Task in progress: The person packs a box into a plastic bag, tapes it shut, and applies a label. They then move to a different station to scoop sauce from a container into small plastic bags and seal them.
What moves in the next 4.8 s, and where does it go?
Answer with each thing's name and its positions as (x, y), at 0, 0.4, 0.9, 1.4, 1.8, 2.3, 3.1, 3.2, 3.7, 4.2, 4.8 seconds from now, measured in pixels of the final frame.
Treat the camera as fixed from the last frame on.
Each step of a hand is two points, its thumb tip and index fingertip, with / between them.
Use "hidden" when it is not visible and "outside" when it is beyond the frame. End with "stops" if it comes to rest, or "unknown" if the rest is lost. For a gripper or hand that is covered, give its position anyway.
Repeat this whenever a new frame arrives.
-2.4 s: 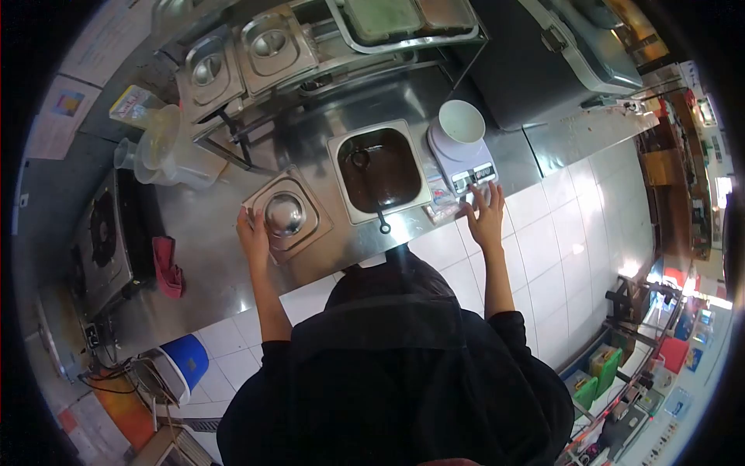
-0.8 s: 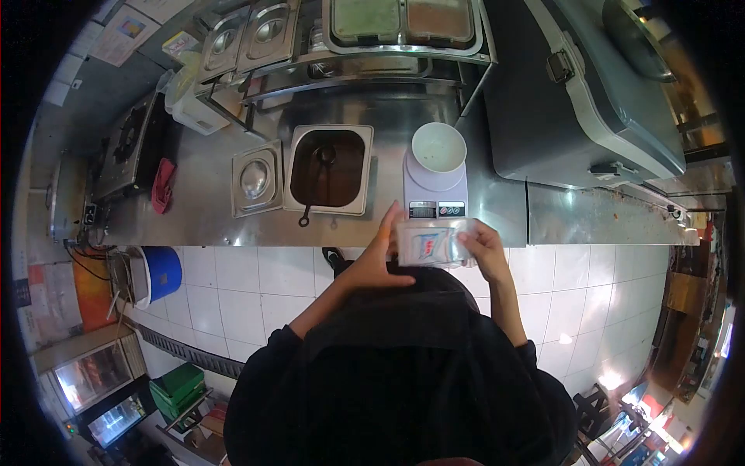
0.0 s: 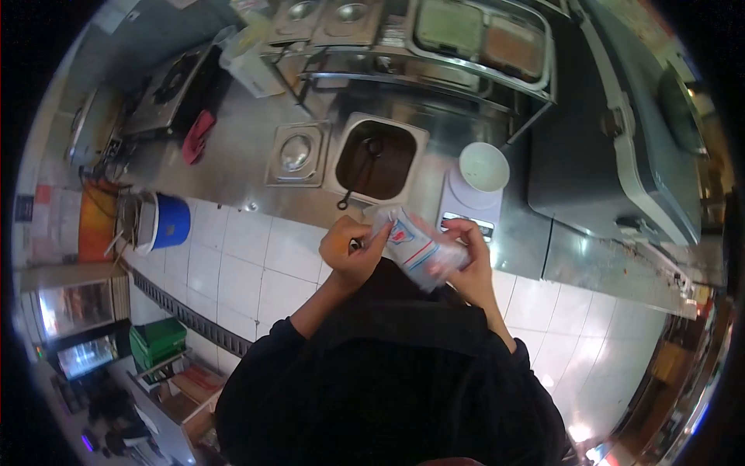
labeled pack of plastic bags: (413, 247) (309, 243) (302, 197) (335, 196) (328, 175) (309, 154) (303, 159) (303, 161) (313, 155) (297, 135) (305, 137)
loose bunch of clear bags: hidden hidden hidden hidden (314, 189) (325, 195) (318, 181) (318, 180) (314, 172) (301, 162) (301, 160)
left hand: (386, 222)/(370, 227) (266, 203)/(297, 195) (255, 159)/(277, 158) (294, 201)/(311, 174) (286, 177)/(304, 154) (292, 182)/(298, 154) (283, 178)/(301, 155) (281, 180)/(301, 156) (279, 161)/(301, 140) (275, 161)/(276, 136) (288, 172)/(285, 151)
right hand: (428, 267)/(445, 227) (317, 256)/(315, 235) (288, 212)/(291, 195) (314, 194)/(326, 186) (316, 194)/(322, 195) (328, 203)/(347, 200) (288, 174)/(297, 165) (293, 170)/(302, 162) (325, 186)/(328, 183) (301, 175)/(304, 164) (293, 177)/(294, 175)

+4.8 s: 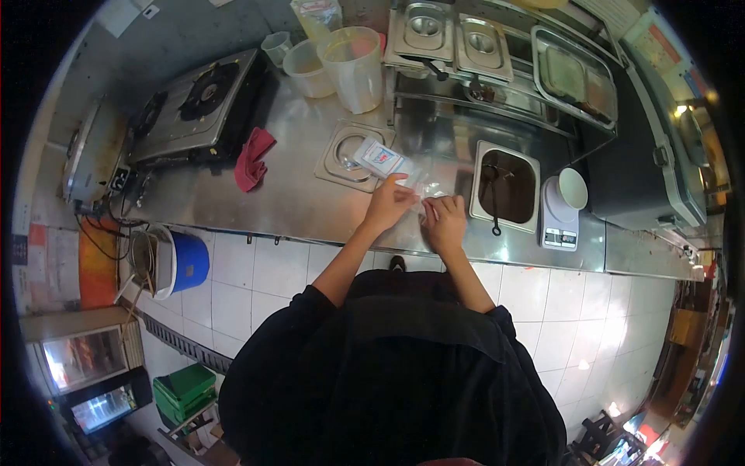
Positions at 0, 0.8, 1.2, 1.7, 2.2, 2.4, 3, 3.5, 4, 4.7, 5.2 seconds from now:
black ladle: (494, 202) (494, 202) (494, 202) (494, 202) (494, 202) (494, 202) (519, 182) (536, 196) (540, 232) (548, 229) (566, 213)
small clear plastic bag: hidden hidden hidden hidden (432, 224) (451, 219) (471, 180) (504, 202) (493, 212) (494, 190) (517, 186)
left hand: (413, 199)/(404, 176) (366, 234)/(349, 210) (356, 228)/(337, 208) (364, 236)/(349, 203) (445, 247)/(453, 199) (459, 238)/(465, 195) (471, 170)/(477, 162) (508, 195)/(511, 186) (500, 207)/(493, 188) (514, 201)/(500, 169) (532, 207)/(527, 169)
right hand: (428, 205)/(429, 202) (375, 221)/(380, 231) (367, 225)/(378, 226) (379, 213)/(389, 217) (449, 221)/(460, 226) (483, 219)/(482, 216) (530, 190)/(536, 191) (558, 202)/(555, 197) (566, 231)/(558, 230) (586, 236)/(577, 232) (605, 226)/(596, 222)

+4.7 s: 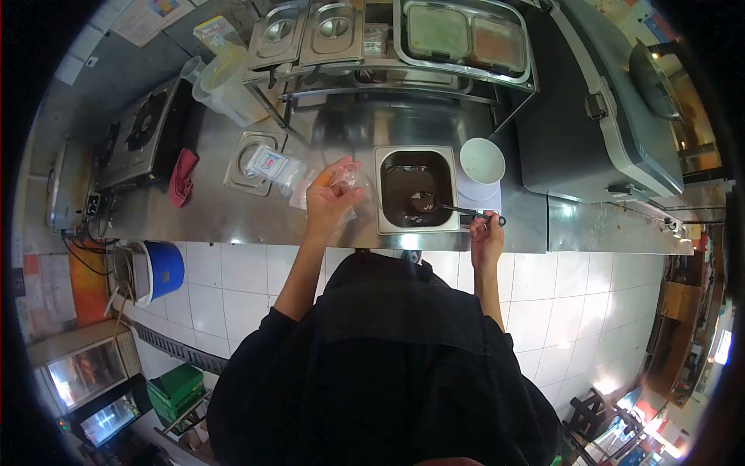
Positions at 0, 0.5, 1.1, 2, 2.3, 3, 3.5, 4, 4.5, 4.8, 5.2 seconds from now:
black ladle: (458, 210) (470, 190) (505, 168) (475, 214) (474, 215) (506, 192) (518, 205) (462, 215) stops
small clear plastic bag: (348, 181) (378, 172) (438, 166) (434, 171) (433, 172) (437, 170) (425, 141) (473, 158) stops
small clear plastic bag: hidden hidden hidden hidden hidden hidden hidden hidden (317, 193) (394, 204) (389, 217)
left hand: (360, 190)/(347, 158) (386, 194)/(378, 152) (445, 186)/(438, 147) (441, 196)/(440, 155) (440, 197)/(437, 158) (444, 197)/(441, 154) (441, 161)/(434, 125) (428, 159)/(416, 130) (315, 190)/(312, 183) (387, 215)/(386, 207) (382, 219)/(378, 179)
right hand: (500, 216)/(488, 212) (519, 203)/(506, 198) (573, 209)/(557, 193) (504, 290)/(510, 268) (502, 287)/(506, 263) (568, 240)/(555, 221) (560, 234)/(552, 222) (483, 237)/(509, 214) (502, 235)/(506, 226) (386, 213)/(383, 203) (395, 222)/(397, 224)

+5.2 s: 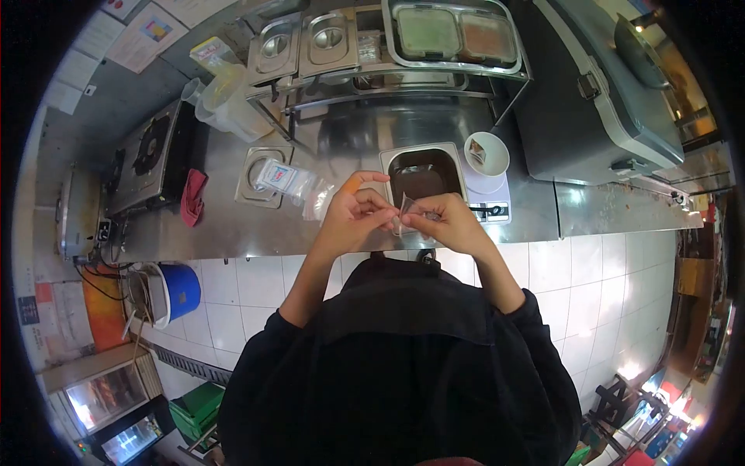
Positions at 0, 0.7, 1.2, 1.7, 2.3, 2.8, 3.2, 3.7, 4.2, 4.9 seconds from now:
black ladle: (480, 210) (480, 210) (480, 210) (480, 210) (457, 197) (439, 187) (443, 209) (462, 216) (469, 215) (480, 186)
small clear plastic bag: (402, 214) (404, 213) (417, 204) (420, 220) (400, 205) (356, 192) (348, 195) (363, 188) (396, 178) (431, 174)
left hand: (395, 217)/(387, 179) (409, 217)/(396, 181) (406, 206)/(391, 184) (430, 239)/(434, 184) (408, 230)/(408, 184) (368, 200)/(356, 169) (364, 204)/(352, 173) (376, 202)/(366, 166) (407, 196)/(401, 157) (442, 197)/(428, 163)
right hand: (407, 219)/(410, 221) (423, 192)/(435, 194) (430, 216)/(438, 219) (438, 223)/(444, 225) (455, 193)/(470, 190) (450, 196)/(458, 192) (461, 208)/(463, 206) (484, 226)/(485, 227) (487, 230)/(487, 229) (504, 215)/(509, 213)

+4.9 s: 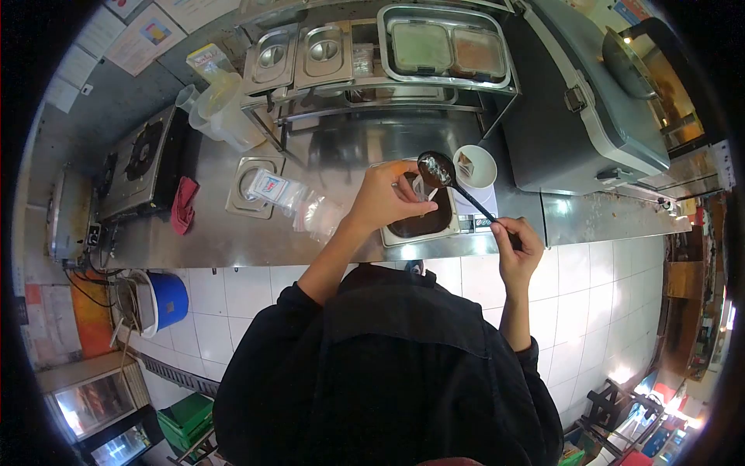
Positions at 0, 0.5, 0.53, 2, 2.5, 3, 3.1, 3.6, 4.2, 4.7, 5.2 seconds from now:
black ladle: (469, 198) (468, 205) (468, 207) (467, 200) (470, 192) (450, 225) (450, 225) (450, 225) (450, 225) (441, 220) (440, 208)
small clear plastic bag: (466, 165) (466, 165) (466, 165) (466, 165) (466, 165) (467, 165) (465, 165) (511, 173) (478, 170) stops
small clear plastic bag: (421, 186) (426, 188) (426, 188) (424, 187) (410, 183) (394, 167) (418, 164) (477, 162) (452, 163) (393, 156) (375, 176)
left hand: (432, 208)/(418, 176) (433, 211)/(422, 183) (432, 211)/(423, 182) (433, 207)/(424, 178) (417, 202)/(411, 168) (402, 184)/(395, 146) (425, 181)/(421, 142) (494, 184)/(494, 135) (464, 189)/(465, 144) (404, 175)/(397, 136) (385, 193)/(375, 155)
right hand: (492, 225)/(497, 223) (492, 231)/(501, 228) (492, 232)/(500, 228) (491, 225)/(498, 222) (492, 218)/(498, 216) (474, 178)/(481, 175) (469, 173)/(476, 172) (521, 172)/(520, 175) (498, 184)/(499, 179) (460, 207)/(465, 200) (462, 202)/(457, 207)

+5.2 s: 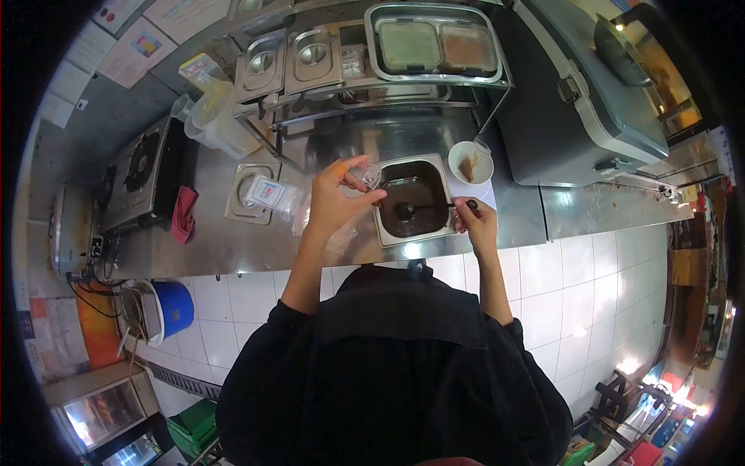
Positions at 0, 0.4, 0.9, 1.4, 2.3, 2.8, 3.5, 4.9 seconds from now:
black ladle: (436, 206) (443, 200) (460, 207) (472, 191) (468, 199) (472, 188) (457, 212) (457, 212)
small clear plastic bag: (368, 178) (369, 181) (375, 184) (410, 182) (415, 179) (416, 179) (409, 154) (429, 176)
left hand: (379, 194)/(367, 157) (379, 199)/(367, 160) (388, 204)/(379, 164) (418, 204)/(409, 166) (427, 201)/(413, 162) (425, 200)/(415, 162) (416, 169)/(412, 131) (449, 190)/(433, 146)
right hand: (458, 200)/(453, 205) (467, 201)/(459, 198) (499, 219)/(489, 213) (523, 222)/(510, 206) (517, 237)/(506, 221) (526, 218)/(515, 204) (515, 187)/(497, 185) (480, 172)/(478, 175)

